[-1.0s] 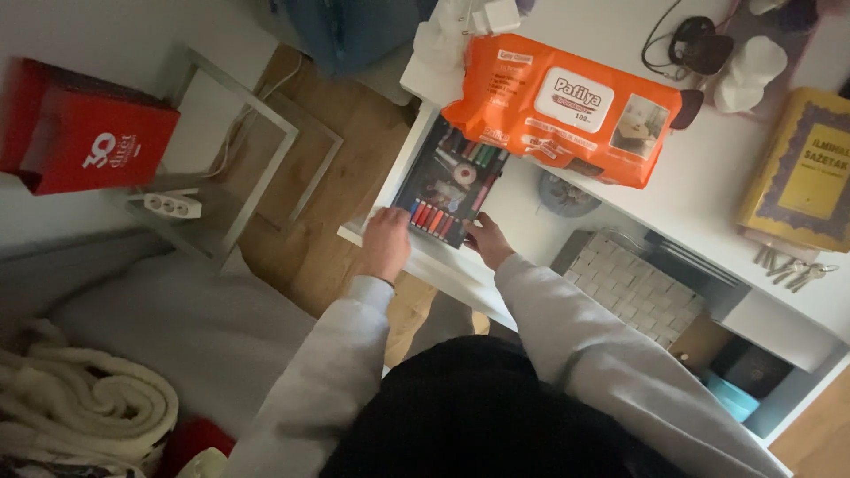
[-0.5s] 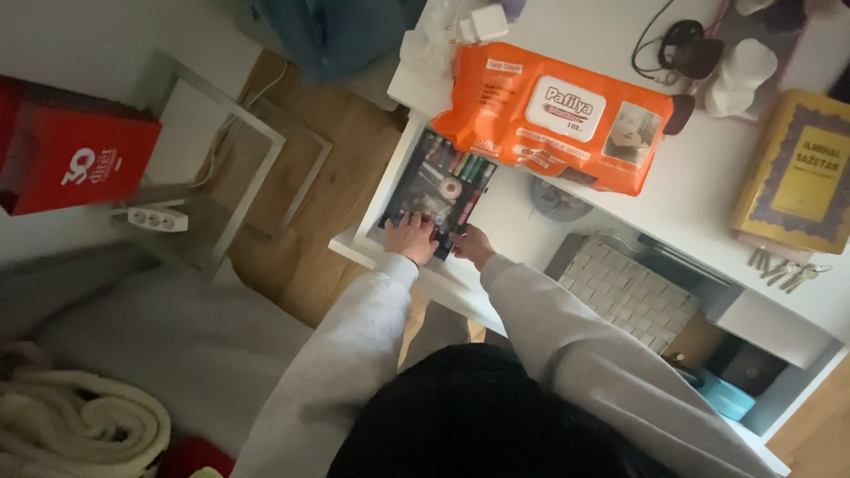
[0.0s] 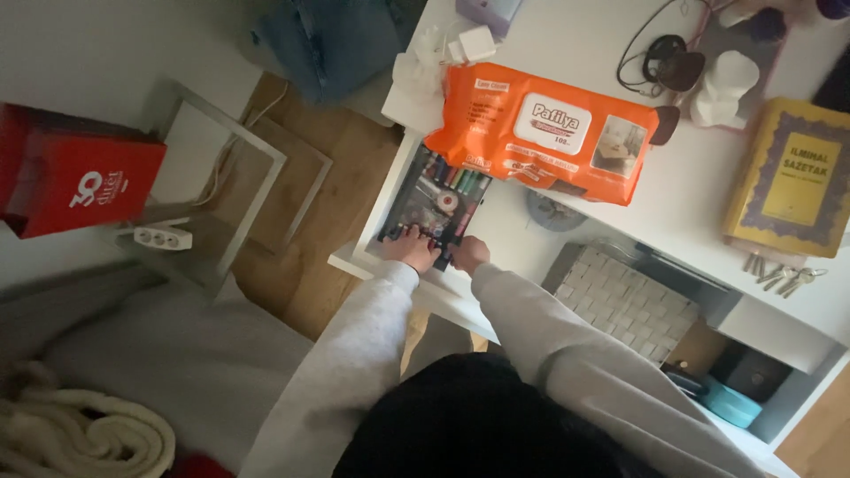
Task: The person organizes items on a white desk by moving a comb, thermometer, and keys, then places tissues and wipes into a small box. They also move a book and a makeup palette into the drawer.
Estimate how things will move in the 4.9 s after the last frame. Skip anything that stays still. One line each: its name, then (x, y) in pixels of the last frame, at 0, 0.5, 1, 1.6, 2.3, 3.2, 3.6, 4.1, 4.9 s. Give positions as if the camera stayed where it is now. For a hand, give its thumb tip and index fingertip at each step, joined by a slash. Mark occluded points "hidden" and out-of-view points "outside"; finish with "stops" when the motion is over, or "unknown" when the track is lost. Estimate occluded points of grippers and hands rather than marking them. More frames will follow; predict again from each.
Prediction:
yellow book with purple border: (794, 178) (794, 178) (794, 178) (794, 178) (786, 175) (821, 203) (754, 261) (605, 292) (468, 252)
left hand: (435, 246)/(427, 236) (429, 248)/(418, 236) (458, 252)/(445, 246) (659, 274)/(649, 260) (786, 220)/(753, 184) (806, 239)/(792, 216) (723, 287)/(717, 264) (567, 312)/(566, 289) (434, 270)/(432, 249)
right hand: (455, 246)/(455, 254) (456, 241)/(458, 255) (474, 246)/(472, 249) (690, 287)/(670, 275) (829, 233)/outside outside (817, 330)/(797, 315) (656, 353)/(640, 337) (487, 285)/(488, 273)

